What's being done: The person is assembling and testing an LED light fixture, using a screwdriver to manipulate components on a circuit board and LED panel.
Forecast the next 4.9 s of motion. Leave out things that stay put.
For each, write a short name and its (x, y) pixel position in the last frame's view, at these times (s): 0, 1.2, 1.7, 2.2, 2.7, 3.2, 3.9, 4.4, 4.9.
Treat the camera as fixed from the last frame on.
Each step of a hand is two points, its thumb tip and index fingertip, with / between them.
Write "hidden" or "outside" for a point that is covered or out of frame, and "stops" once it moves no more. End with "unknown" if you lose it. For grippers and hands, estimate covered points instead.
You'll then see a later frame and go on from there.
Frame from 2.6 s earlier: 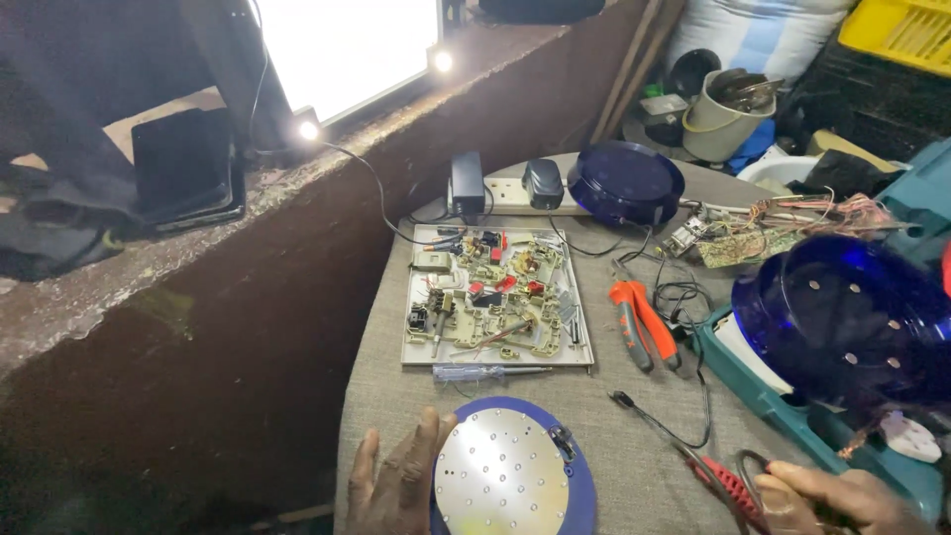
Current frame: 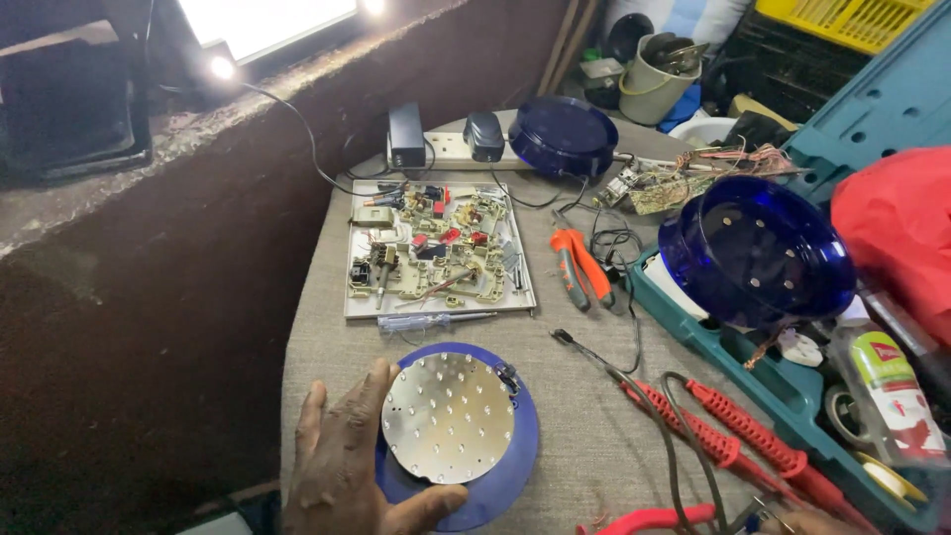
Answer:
small yellow screwdriver with red cap: hidden (785, 528) (772, 520) (757, 509) (643, 492) (608, 469) (608, 471) (598, 474) (585, 477)
left hand: (464, 499)/(377, 367) (450, 504)/(374, 372) (383, 462)/(381, 384) (387, 456)/(385, 399) (381, 460)/(376, 399) (391, 459)/(386, 409) (395, 464)/(388, 417) (399, 469)/(387, 419) (409, 496)/(387, 429)

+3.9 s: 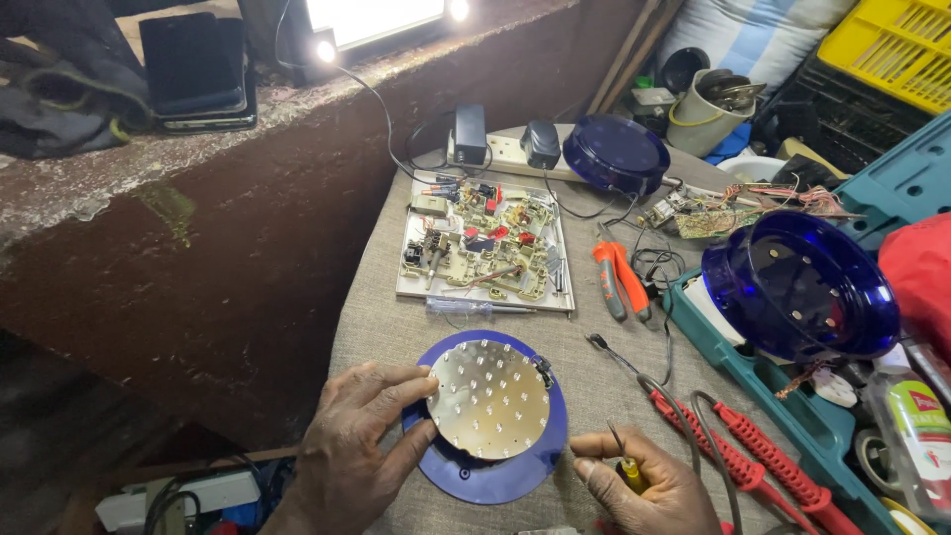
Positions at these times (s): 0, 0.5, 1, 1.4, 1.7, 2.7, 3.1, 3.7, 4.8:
small yellow screwdriver with red cap: (630, 470) (621, 470) (609, 470) (588, 480) (559, 472) (533, 462) (539, 459) (540, 456) (547, 455)
left hand: (435, 425)/(434, 381) (437, 431)/(432, 383) (446, 455)/(434, 390) (460, 462)/(432, 399) (459, 462)/(430, 400) (456, 465)/(425, 405) (455, 464)/(424, 402) (458, 462)/(424, 399) (477, 476)/(444, 367)
right hand: (577, 464)/(569, 451) (576, 461)/(563, 445) (557, 463)/(558, 435) (544, 465)/(542, 411) (527, 463)/(518, 407) (544, 470)/(491, 387) (540, 472)/(497, 382) (514, 459)/(499, 383) (514, 455)/(500, 401)

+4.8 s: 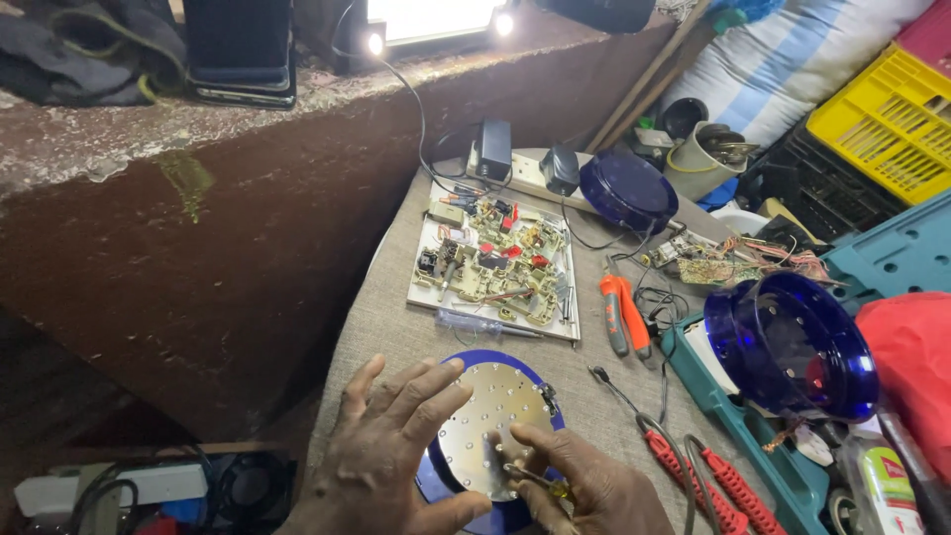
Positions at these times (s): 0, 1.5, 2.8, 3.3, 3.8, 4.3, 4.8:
small yellow screwdriver with red cap: (557, 489) (597, 483) (620, 490) (614, 493) (607, 490) (604, 487) (601, 485)
left hand: (485, 504)/(466, 388) (496, 504)/(489, 376) (514, 494)/(525, 485) stops
right hand: (522, 485)/(514, 428) (587, 495)/(573, 458) (611, 497)/(594, 477) (602, 494)/(587, 477) (594, 494)/(579, 475) (589, 491)/(573, 473) (587, 488)/(572, 471)

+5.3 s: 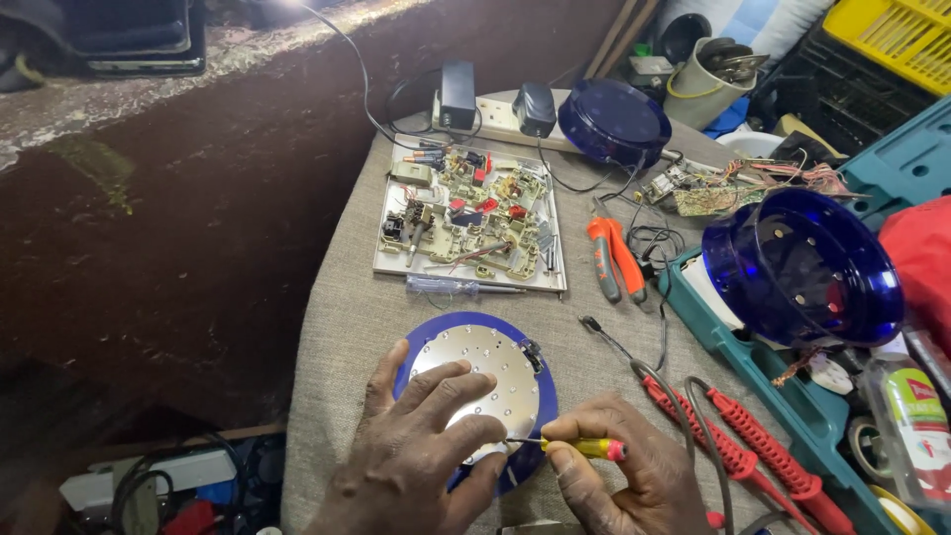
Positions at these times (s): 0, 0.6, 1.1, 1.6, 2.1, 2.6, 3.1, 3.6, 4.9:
small yellow screwdriver with red cap: (576, 446) (575, 448) (576, 444) (567, 440) (560, 414) (556, 411) (550, 414) (549, 422) (545, 426)
left hand: (503, 457)/(495, 443) (520, 456)/(498, 443) (516, 453)/(497, 449) (511, 453)/(501, 441) (507, 453)/(494, 450) (505, 453)/(503, 443) (507, 450)/(512, 433) (505, 448)/(494, 449) (504, 451)/(497, 450)
right hand: (559, 449)/(547, 431) (555, 451)/(544, 433) (557, 450)/(548, 433) (539, 449)/(548, 429) (530, 429)/(545, 407) (533, 428)/(568, 362) (543, 430)/(558, 369) (529, 436)/(555, 381) (527, 439)/(542, 388)

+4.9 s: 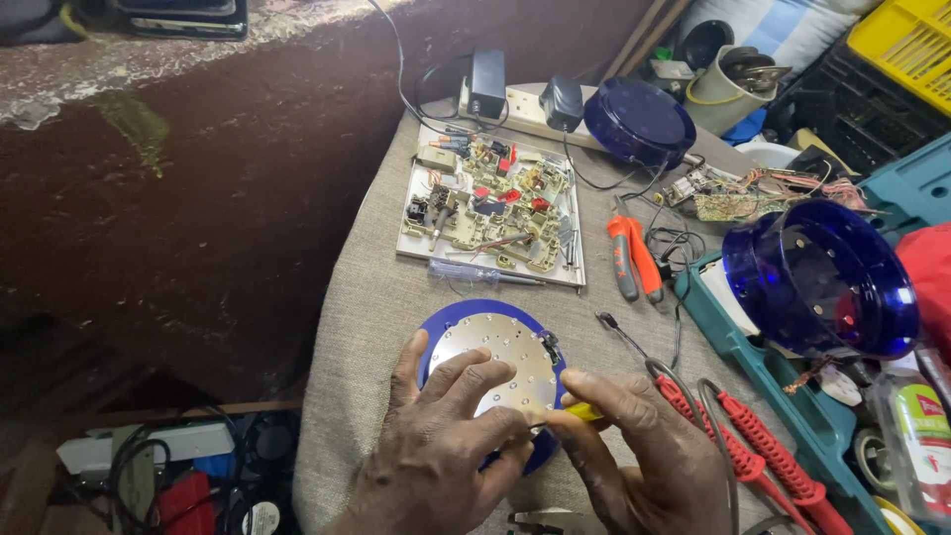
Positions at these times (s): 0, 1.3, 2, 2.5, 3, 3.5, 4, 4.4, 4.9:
left hand: (525, 439)/(518, 437) (525, 436)/(525, 427) (523, 437)/(524, 386) (523, 452)/(523, 377) stops
right hand: (553, 427)/(573, 377) (566, 421)/(575, 369) (560, 410)/(577, 371) (558, 420)/(569, 369) (574, 420)/(572, 367) (570, 422)/(561, 361) (557, 414)/(564, 367) (553, 412)/(564, 374) (549, 431)/(561, 371)

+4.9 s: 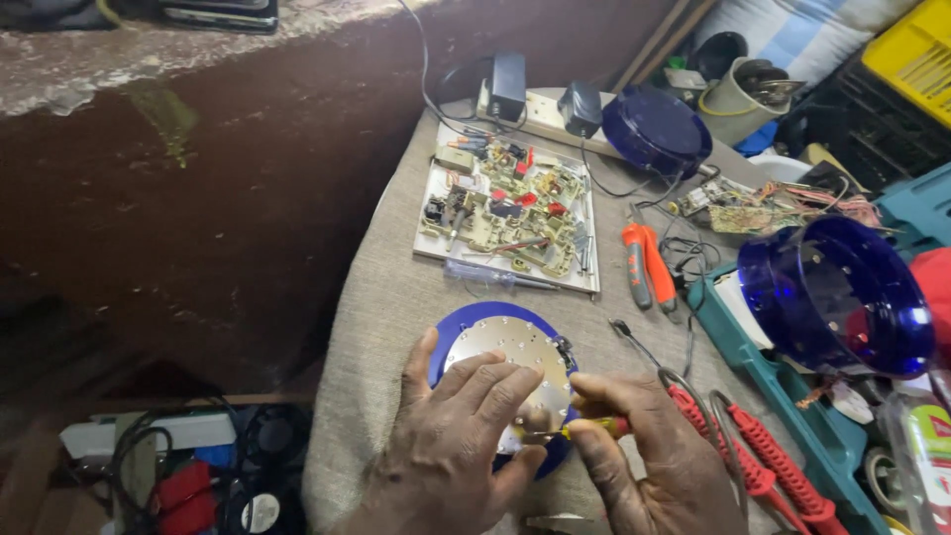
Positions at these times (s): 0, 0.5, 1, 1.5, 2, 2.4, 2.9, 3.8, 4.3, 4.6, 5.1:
small yellow screwdriver with red cap: (585, 428) (590, 423) (599, 430) (587, 436) (587, 437) (589, 426) (594, 433) (653, 429) hidden hidden hidden
left hand: (539, 457)/(537, 380) (540, 453)/(539, 382) (541, 456)/(541, 384) (540, 454)/(540, 384) (542, 454)/(540, 384) (544, 457)/(539, 384) (542, 454)/(540, 387) (511, 470)/(467, 312) (482, 486)/(449, 311) (490, 490)/(450, 308) (480, 495)/(449, 314)
right hand: (567, 438)/(579, 379) (579, 434)/(580, 383) (613, 428)/(605, 398) (594, 434)/(591, 408) (594, 430)/(592, 407) (594, 436)/(580, 394) (575, 427)/(577, 406) (672, 406)/(688, 363) (708, 351)/(686, 327) (624, 334)/(628, 327) (620, 338)/(623, 328)

